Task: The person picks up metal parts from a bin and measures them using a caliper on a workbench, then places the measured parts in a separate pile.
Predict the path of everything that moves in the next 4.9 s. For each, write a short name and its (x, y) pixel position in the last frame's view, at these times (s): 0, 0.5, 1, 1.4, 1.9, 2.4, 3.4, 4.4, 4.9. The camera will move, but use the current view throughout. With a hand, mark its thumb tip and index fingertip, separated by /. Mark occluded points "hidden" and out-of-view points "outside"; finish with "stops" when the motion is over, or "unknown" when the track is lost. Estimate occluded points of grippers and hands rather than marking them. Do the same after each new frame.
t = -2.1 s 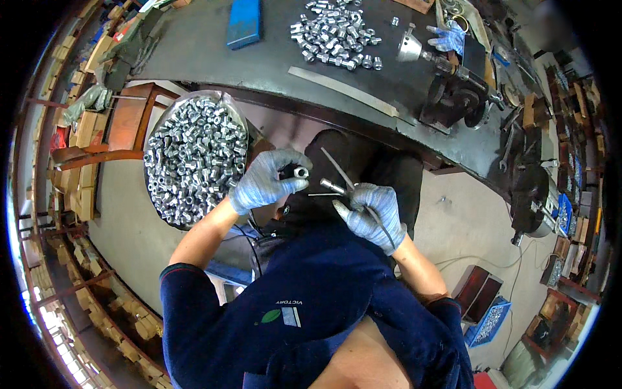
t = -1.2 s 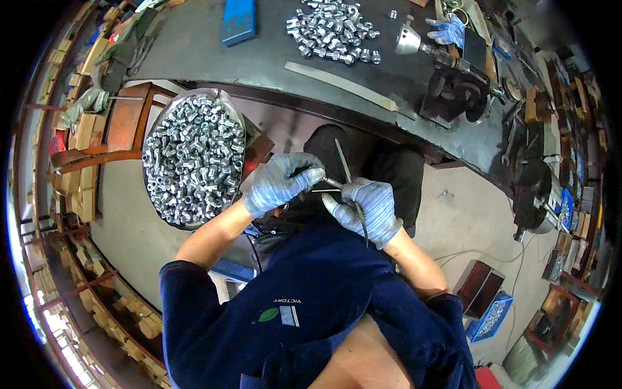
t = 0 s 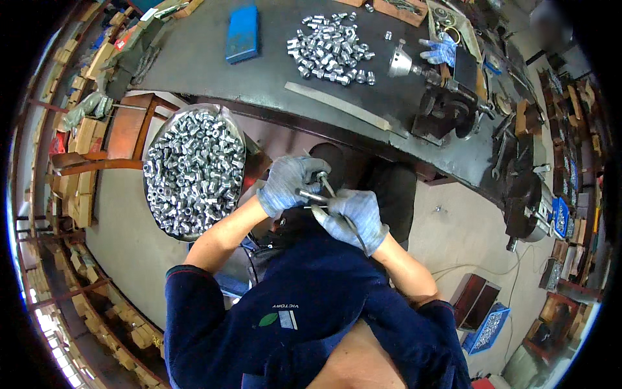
thin round metal file: (345, 216) (371, 204) (364, 206) (354, 202) (352, 206) (352, 204) (355, 212) (356, 226) (341, 211)
cylindrical steel plug gauge: (317, 198) (354, 199) (349, 201) (347, 207) (336, 202) (339, 202) (335, 203) (330, 226) (320, 217)
silver metal fitting: hidden hidden hidden hidden hidden hidden (314, 195) (298, 177) (296, 156)
left hand: (319, 178)/(324, 166) (327, 46)/(321, 33) (218, 131)/(217, 123) (223, 130)/(212, 128) (216, 128)/(209, 130) (214, 139)/(225, 132) (315, 190)/(317, 190) (300, 181)/(304, 168) (300, 161)/(301, 151)
right hand: (318, 213)/(338, 219) (351, 212)/(367, 222) (347, 214)/(364, 223) (341, 220)/(359, 231) (335, 216)/(350, 226) (335, 219)/(352, 225) (329, 221)/(351, 223) (332, 248)/(357, 247) (322, 228)/(343, 231)

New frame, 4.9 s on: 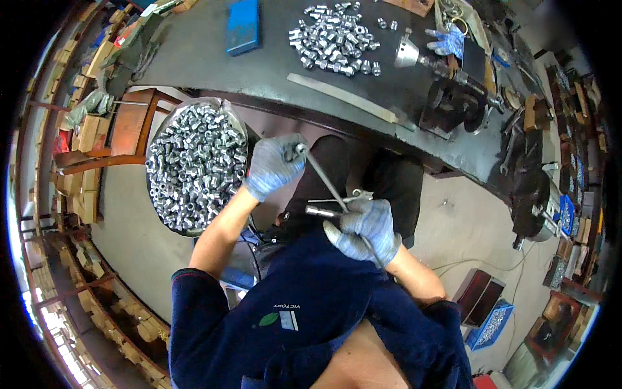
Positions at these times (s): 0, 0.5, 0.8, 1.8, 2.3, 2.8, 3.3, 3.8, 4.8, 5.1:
thin round metal file: (345, 207) (378, 207) (379, 205) (370, 207) (357, 203) (354, 207) (367, 211) (346, 211) (383, 199) (375, 200)
cylindrical steel plug gauge: (324, 213) (360, 200) (363, 199) (352, 200) (334, 195) (333, 199) (344, 210) (312, 205) (366, 189) (360, 193)
silver metal fitting: (299, 150) (291, 50) hidden hidden hidden hidden hidden hidden hidden hidden
silver metal fitting: hidden hidden hidden (232, 124) (300, 178) (309, 188) (293, 161) (303, 167) hidden hidden
left hand: (303, 155)/(304, 144) (287, 58)/(291, 48) (267, 63)/(268, 48) (236, 131)/(235, 118) (304, 190)/(309, 172) (318, 197)/(319, 185) (298, 163)/(301, 154) (306, 172)/(308, 161) (295, 47)/(292, 36) (222, 109)/(222, 101)
right hand: (326, 224)/(347, 227) (353, 218)/(372, 226) (363, 212)/(375, 223) (349, 216)/(369, 225) (331, 216)/(357, 220) (327, 217)/(348, 219) (341, 230)/(367, 233) (315, 223)/(337, 224) (360, 203)/(378, 215) (357, 206)/(373, 216)

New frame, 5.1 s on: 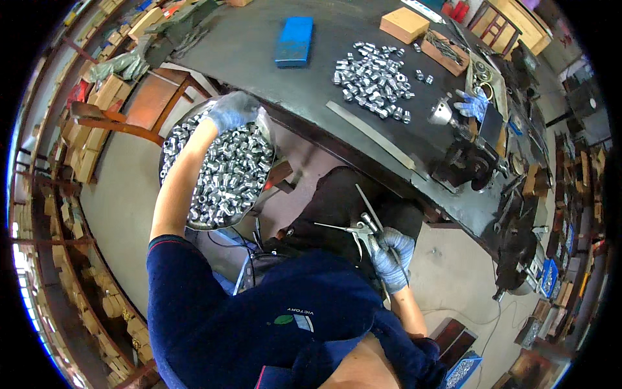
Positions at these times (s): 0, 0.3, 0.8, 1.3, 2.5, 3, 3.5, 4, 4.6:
thin round metal file: (384, 234) (379, 235) (378, 238) (371, 232) (384, 240) (363, 240) (385, 235) (389, 235) (380, 234)
cylindrical steel plug gauge: (371, 226) (364, 225) (363, 228) (352, 221) (367, 229) (335, 232) (367, 227) (375, 225) (368, 226)
silver metal fitting: hidden hidden hidden (317, 189) (322, 186) (325, 192) (333, 118) (356, 78) hidden
left hand: (257, 115)/(257, 106) (261, 130)/(250, 130) (257, 133)/(255, 128) (319, 194)/(324, 186) (329, 195)/(330, 183) (327, 195)/(331, 186) (336, 126)/(334, 118) (357, 84)/(357, 75) (265, 142)/(256, 137)
right hand: (366, 237)/(379, 248) (360, 237)/(375, 248) (359, 242)/(374, 253) (346, 238)/(366, 245) (358, 246)/(377, 255) (334, 247)/(353, 253) (359, 241)/(377, 253) (369, 237)/(382, 249) (365, 237)/(376, 248)

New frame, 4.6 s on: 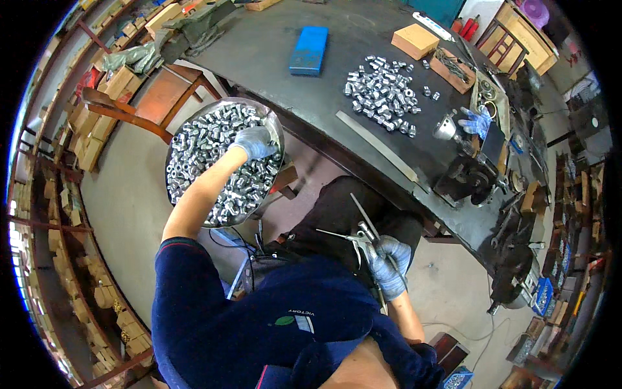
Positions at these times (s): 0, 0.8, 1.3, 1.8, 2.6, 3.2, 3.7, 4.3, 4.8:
thin round metal file: (380, 241) (372, 241) (371, 240) (381, 243) (354, 234) (384, 248) (381, 245) (379, 253) (367, 242)
cylindrical steel plug gauge: (368, 233) (352, 229) (355, 229) (365, 231) (333, 225) (370, 239) (372, 238) (368, 243) (349, 233)
silver metal fitting: hidden (327, 206) (341, 217) (329, 190) (330, 186) (345, 102) hidden hidden hidden
left hand: (272, 147)/(262, 142) (328, 218)/(336, 205) (338, 227)/(350, 214) (337, 201)/(339, 191) (333, 191)/(336, 184) (337, 106)/(345, 99) (266, 119)/(270, 110) (265, 145)/(256, 138) (308, 188)/(318, 199)
right hand: (365, 243)/(375, 255) (346, 246)/(367, 254) (345, 243)/(362, 252) (356, 246)/(372, 255) (332, 237)/(348, 246) (361, 253)/(377, 264) (366, 249)/(377, 259) (364, 253)/(374, 264) (343, 250)/(363, 258)

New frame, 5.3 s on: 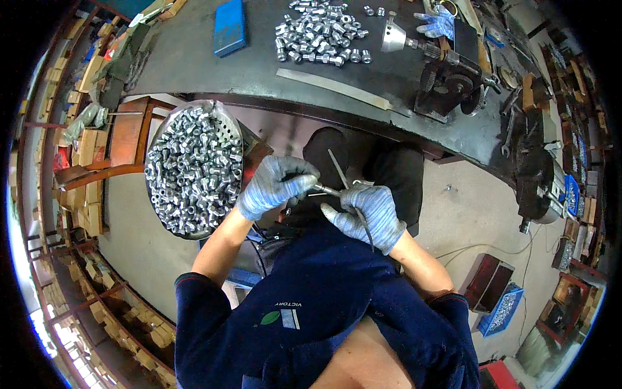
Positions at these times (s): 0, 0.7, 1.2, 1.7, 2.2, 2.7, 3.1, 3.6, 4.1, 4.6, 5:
thin round metal file: (353, 198) (365, 207) (340, 203) (381, 194) (384, 196) (373, 191) (377, 195) (367, 195) (367, 197) (359, 195) (374, 206)
cylindrical steel plug gauge: (329, 191) (342, 206) (306, 192) (358, 186) (366, 187) (357, 186) (361, 188) (349, 188) (343, 188) (336, 187) (351, 204)
silver metal fitting: (307, 181) (293, 156) (308, 163) (321, 99) (328, 31) hidden hidden hidden hidden hidden hidden
silver metal fitting: hidden hidden hidden hidden hidden hidden hidden (224, 126) (312, 173) (315, 177) (300, 162)
left hand: (311, 179)/(314, 177) (301, 160)/(300, 150) (311, 168)/(313, 154) (323, 101)/(321, 93) (338, 39)/(335, 32) (208, 125)/(205, 120) (217, 121)/(210, 120) (218, 131)/(227, 117) (294, 159)/(321, 177) (325, 186)/(330, 177) (307, 161)/(307, 150)
right hand: (325, 212)/(349, 211) (341, 227)/(367, 228) (311, 208)/(333, 212) (352, 203)/(372, 211) (363, 203)/(379, 213) (356, 199)/(371, 208) (361, 200)/(373, 211) (348, 207)/(369, 213) (343, 209)/(367, 213) (333, 207)/(353, 209) (349, 226)/(374, 228)

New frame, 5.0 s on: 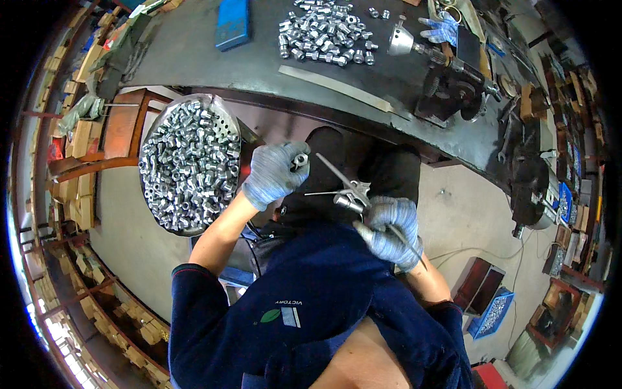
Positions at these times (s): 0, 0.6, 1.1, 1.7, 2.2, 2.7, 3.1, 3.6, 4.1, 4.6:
thin round metal file: (374, 207) (346, 204) (389, 193) (385, 192) (383, 194) (371, 197) (365, 196) (368, 191) (371, 209) (341, 195)
cylindrical steel plug gauge: (351, 204) (313, 190) (367, 184) (369, 183) (368, 186) (352, 189) (339, 184) (341, 176) (351, 214) (311, 183)
silver metal fitting: (299, 160) (317, 168) (342, 80) hidden hidden hidden hidden hidden hidden hidden
silver metal fitting: hidden hidden hidden hidden hidden (269, 130) (314, 170) (317, 170) (301, 152) (317, 161)
left hand: (307, 160)/(307, 148) (318, 174)/(319, 161) (347, 88)/(339, 80) (225, 83)/(220, 77) (197, 104)/(193, 99) (269, 138)/(273, 122) (318, 182)/(324, 163) (336, 179)/(336, 163) (306, 153)/(308, 143) (319, 166)/(321, 154)
right hand: (349, 227)/(373, 229) (317, 208)/(337, 211) (363, 199)/(380, 212) (369, 196)/(381, 207) (365, 200)/(378, 210) (348, 208)/(370, 214) (335, 205)/(358, 209) (344, 203)/(361, 207) (350, 236)/(379, 237) (314, 201)/(338, 206)

